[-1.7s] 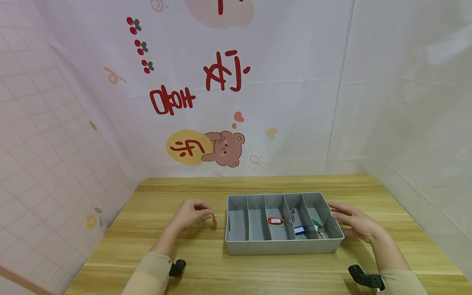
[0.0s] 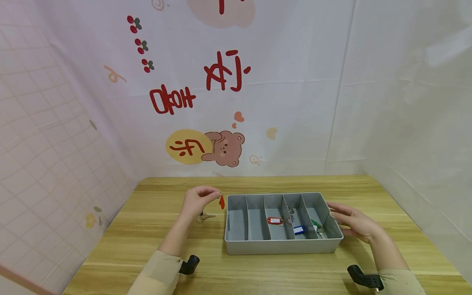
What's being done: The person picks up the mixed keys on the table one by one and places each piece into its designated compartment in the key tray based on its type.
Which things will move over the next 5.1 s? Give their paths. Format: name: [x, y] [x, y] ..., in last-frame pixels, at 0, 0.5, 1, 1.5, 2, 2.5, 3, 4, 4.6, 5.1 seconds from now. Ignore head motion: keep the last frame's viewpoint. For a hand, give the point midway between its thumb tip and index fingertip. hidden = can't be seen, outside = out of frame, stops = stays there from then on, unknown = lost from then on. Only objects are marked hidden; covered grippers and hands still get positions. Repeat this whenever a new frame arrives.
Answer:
key with orange-red tag: [222, 202] [234, 199] [248, 202] [263, 208] [274, 208] [279, 206] [278, 209] [280, 238] stops
left hand: [220, 194] [232, 191] [248, 193] [265, 199] [277, 199] [283, 196] [281, 197] [278, 205] [276, 204] [273, 202]

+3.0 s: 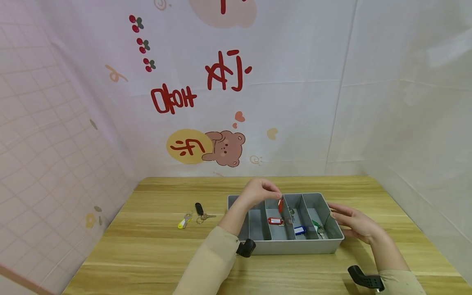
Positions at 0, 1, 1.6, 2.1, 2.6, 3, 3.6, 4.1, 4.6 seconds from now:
key with orange-red tag: [280, 206] [282, 235] stops
left hand: [282, 196] [279, 205] [277, 204] [274, 201] [267, 199] [259, 197] [244, 194] [232, 194] [220, 194]

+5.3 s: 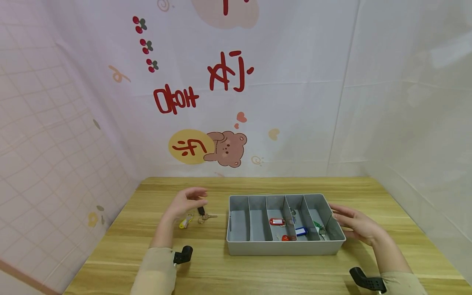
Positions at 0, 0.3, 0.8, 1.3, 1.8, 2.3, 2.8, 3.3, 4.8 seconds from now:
key with yellow tag: [184, 224] [184, 224] [184, 224] [184, 224] [184, 224] [184, 224] [184, 223] [187, 224] [193, 208]
left hand: [206, 198] [201, 200] [197, 203] [196, 208] [194, 212] [193, 213] [193, 214] [192, 216] [191, 202]

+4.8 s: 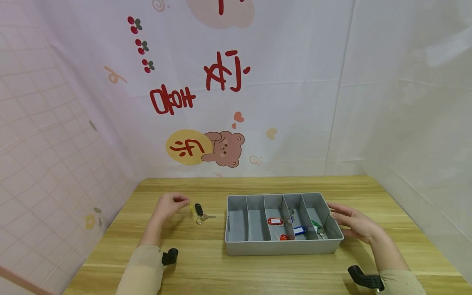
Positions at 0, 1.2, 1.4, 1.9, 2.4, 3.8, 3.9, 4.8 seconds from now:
key with yellow tag: [190, 209] [206, 199] [208, 199] [216, 197] [226, 196] [252, 205] [252, 207] [255, 214]
left hand: [189, 203] [203, 192] [207, 191] [215, 188] [225, 187] [253, 195] [253, 196] [255, 204]

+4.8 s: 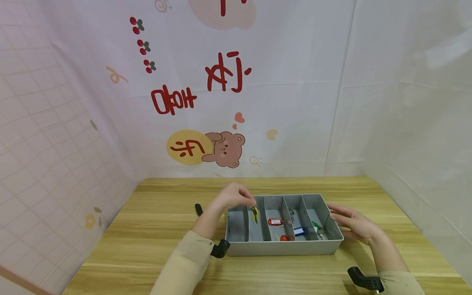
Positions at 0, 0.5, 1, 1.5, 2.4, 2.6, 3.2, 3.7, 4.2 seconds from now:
left hand: [255, 204] [254, 202] [254, 200] [254, 200] [247, 195] [244, 193] [228, 196] [218, 200] [211, 202]

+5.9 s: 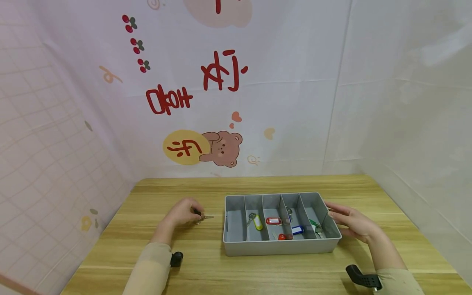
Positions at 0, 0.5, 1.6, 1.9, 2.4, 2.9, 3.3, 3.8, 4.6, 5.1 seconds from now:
key with black tag: [201, 215] [202, 217] [200, 217] [201, 216] [201, 213] [202, 211] [206, 208] [210, 202] [222, 202] [231, 210]
left hand: [202, 217] [201, 218] [199, 215] [199, 213] [201, 209] [203, 203] [205, 199] [209, 193] [224, 193] [234, 200]

